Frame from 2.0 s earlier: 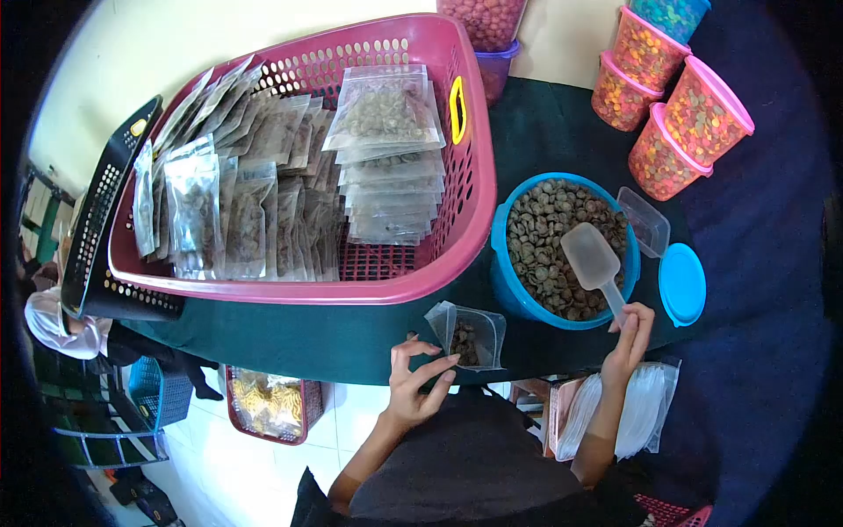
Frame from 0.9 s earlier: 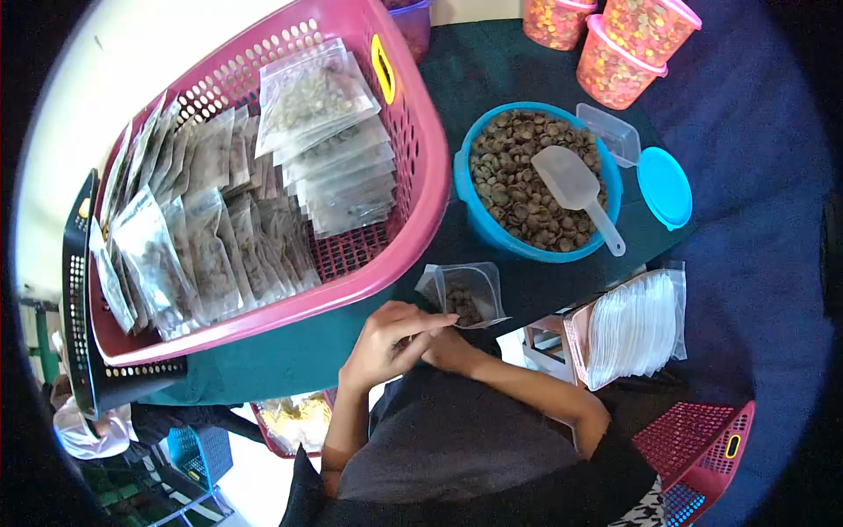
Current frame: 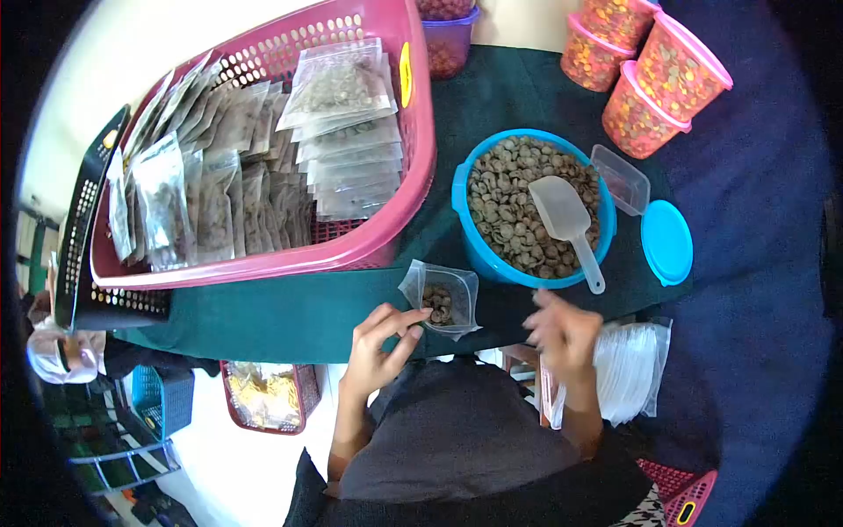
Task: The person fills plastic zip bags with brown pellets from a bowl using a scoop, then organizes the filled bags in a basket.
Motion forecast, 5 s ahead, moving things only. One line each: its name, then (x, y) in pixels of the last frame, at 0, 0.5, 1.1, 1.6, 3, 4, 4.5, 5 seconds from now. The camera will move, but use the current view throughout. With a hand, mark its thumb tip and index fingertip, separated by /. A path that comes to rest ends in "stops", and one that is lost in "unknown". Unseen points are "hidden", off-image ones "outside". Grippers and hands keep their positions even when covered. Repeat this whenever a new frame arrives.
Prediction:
clear zip bag of brown pellets: (441, 299) (435, 291) (406, 342) (330, 381) (280, 457) (293, 464) (314, 450) (343, 422)
left hand: (416, 329)/(424, 313) (409, 335)/(371, 321) (420, 403)/(401, 369) (345, 432)/(332, 394) (274, 475)/(266, 452) (289, 480)/(279, 454) (308, 467)/(295, 440) (338, 444)/(322, 415)
right hand: (533, 317)/(534, 324) (437, 318)/(441, 289) (424, 378)/(417, 358) (349, 430)/(336, 399) (326, 469)/(324, 460) (328, 464)/(327, 457) (351, 446)/(349, 435) (382, 396)/(380, 389)

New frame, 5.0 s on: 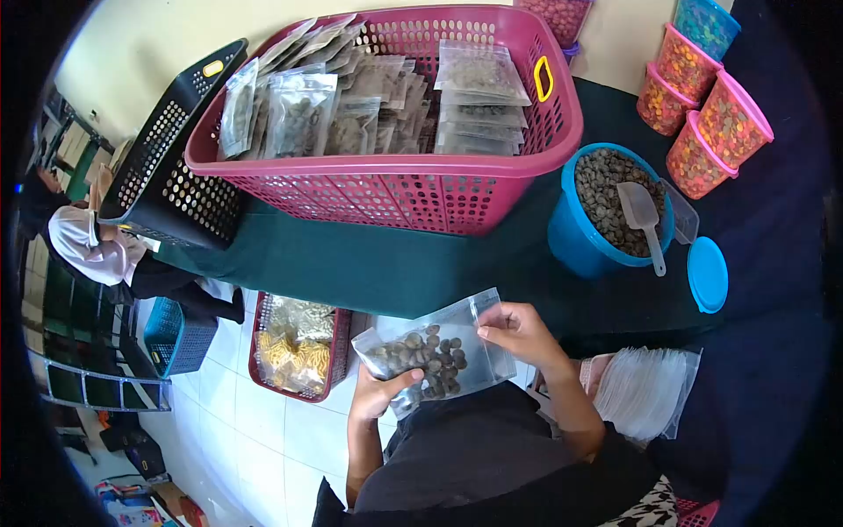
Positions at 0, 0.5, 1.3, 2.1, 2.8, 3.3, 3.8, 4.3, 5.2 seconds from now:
clear zip bag of brown pellets: (433, 352) (477, 331) (488, 330) (472, 323) (473, 350) (472, 338) (437, 310) (555, 331) (465, 320)
left hand: (423, 374)/(412, 344) (467, 350)/(455, 325) (474, 346)/(465, 318) (459, 340)/(448, 310) (463, 372)/(446, 345) (467, 359)/(449, 333) (411, 354)/(407, 321) (449, 357)/(450, 304) (415, 345)/(424, 316)
right hand: (480, 330)/(478, 324) (514, 295)/(512, 294) (528, 294)/(529, 296) (523, 304)/(518, 294) (510, 328)/(506, 324) (520, 330)/(517, 320) (512, 354)/(503, 313) (537, 359)/(535, 313) (482, 319)/(476, 301)

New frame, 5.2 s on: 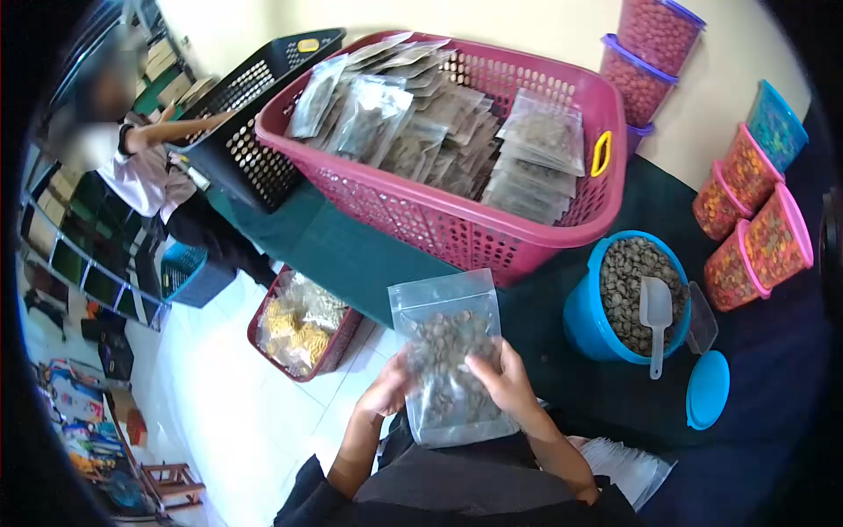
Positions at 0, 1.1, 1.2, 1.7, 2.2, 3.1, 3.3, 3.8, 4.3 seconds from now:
clear zip bag of brown pellets: (452, 358) (433, 336) (439, 337) (459, 372) (378, 336) (405, 84) (483, 49) (535, 101) (533, 103)
left hand: (398, 363)/(419, 342) (420, 345)/(418, 327) (428, 352)/(423, 331) (459, 378)/(455, 352) (358, 374)/(347, 332) (328, 103)/(383, 95) (301, 133)/(370, 108) (308, 201)/(357, 218) (327, 227)/(376, 240)
right hand: (466, 363)/(469, 345) (541, 371)/(548, 357) (575, 369)/(591, 354) (484, 387)/(502, 351) (398, 362)/(403, 333) (400, 131)/(387, 100) (510, 82)/(486, 44) (557, 130)/(536, 100) (550, 146)/(542, 103)

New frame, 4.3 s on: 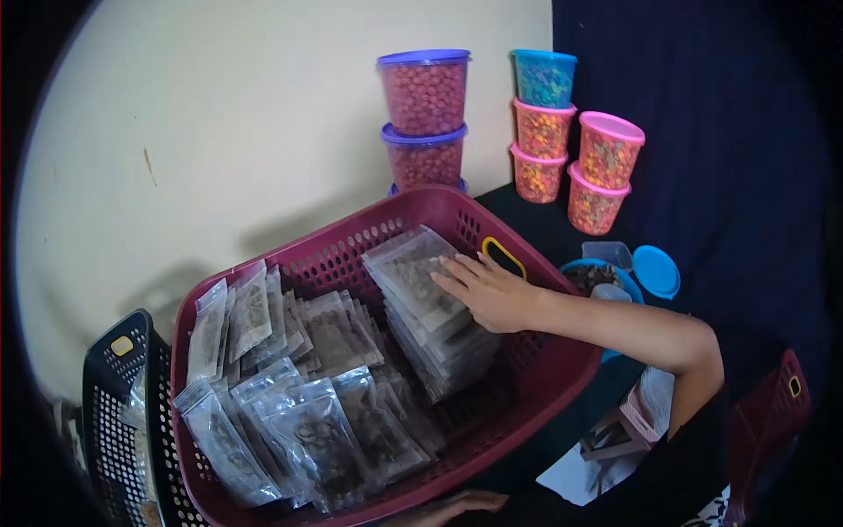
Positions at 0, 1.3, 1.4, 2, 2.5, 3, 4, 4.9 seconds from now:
clear zip bag of brown pellets: (421, 277) (439, 272) stops
left hand: outside/(501, 508) (348, 236)/(324, 264) (327, 221)/(345, 246) (349, 248)/(378, 263) (368, 243)/(401, 258) (388, 252)/(415, 268) (381, 268)/(411, 279) unknown
right hand: (479, 304)/(441, 274) (585, 471)/(582, 452) (562, 465)/(560, 444) (530, 449)/(528, 414) (525, 414)/(522, 391) (526, 415)/(530, 399) (530, 413)/(535, 398) (534, 415)/(540, 404)

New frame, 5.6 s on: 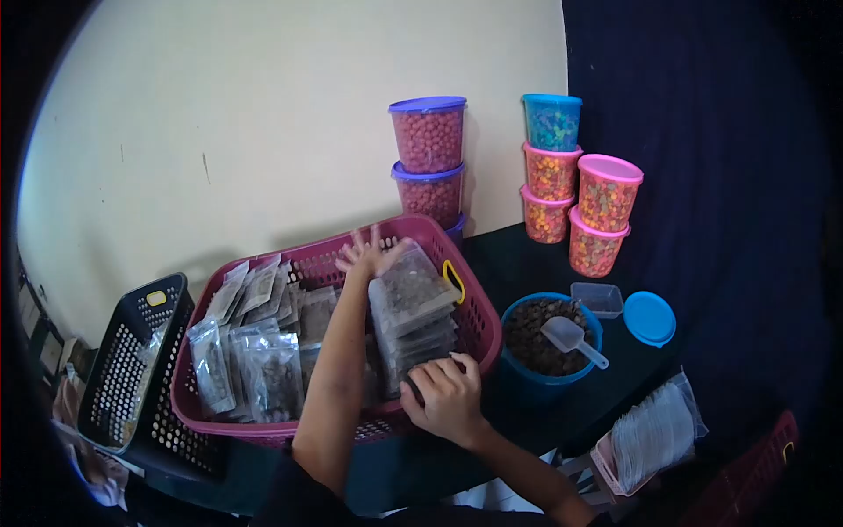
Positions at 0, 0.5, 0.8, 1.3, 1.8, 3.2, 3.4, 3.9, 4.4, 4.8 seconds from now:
empty clear zip bag: hidden hidden hidden hidden hidden (638, 439) (641, 427) (617, 452) (543, 472) (527, 458)
left hand: (408, 243)/(369, 228) (431, 329)/(436, 278) (429, 333)/(432, 270) (499, 506)/(444, 393) (611, 512)/(631, 489) (628, 430)/(618, 431) (637, 414)/(626, 417) (590, 435)/(605, 439) (494, 475)/(500, 474) (422, 481)/(437, 500)
right hand: (407, 386)/(418, 380) (405, 387)/(419, 384) (407, 386)/(421, 385) (474, 427)/(474, 403) (637, 467)/(628, 461) (648, 449)/(636, 455) (677, 432)/(668, 436) (667, 448)/(651, 447) (600, 478)/(585, 477) (548, 467)/(543, 462)

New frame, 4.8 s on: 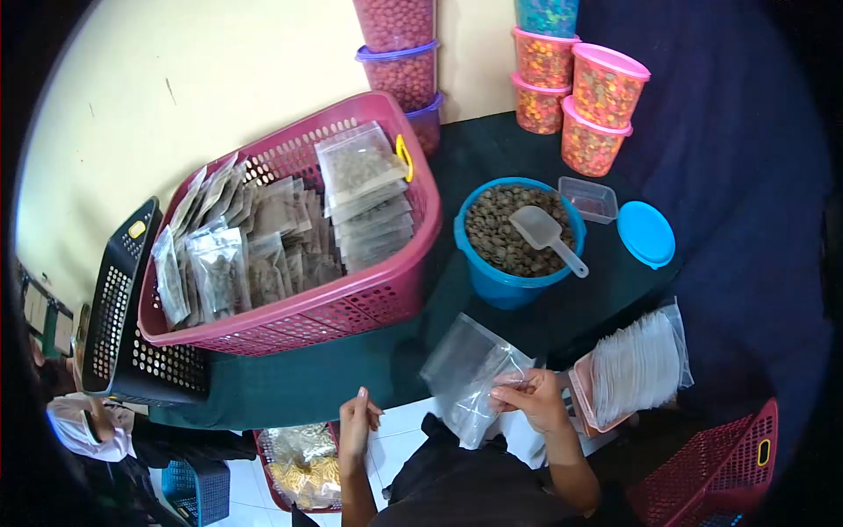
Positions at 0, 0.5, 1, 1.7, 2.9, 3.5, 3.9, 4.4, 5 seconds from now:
translucent plastic scoop: (545, 235) (545, 235) (545, 235) (545, 235) (560, 244) (508, 318) (519, 334) (535, 330) (425, 382)
empty clear zip bag: (474, 377) (418, 373) (383, 364) (458, 342) (489, 318) (484, 326) (476, 324) (504, 323) (385, 378)
left hand: (360, 389)/(379, 412) (413, 409)/(407, 405) (359, 385)/(352, 392) (479, 386)/(442, 300) (516, 352)/(458, 282) (514, 361)/(468, 286) (519, 364)/(510, 283) (436, 349)/(345, 318) (394, 404)/(380, 377)
right hand: (497, 393)/(494, 384) (405, 392)/(422, 391) (404, 367)/(408, 358) (465, 335)/(461, 324) (585, 247)/(578, 225) (538, 282)/(522, 270) (539, 309)/(521, 290) (583, 286)/(569, 282) (480, 359)/(472, 338)

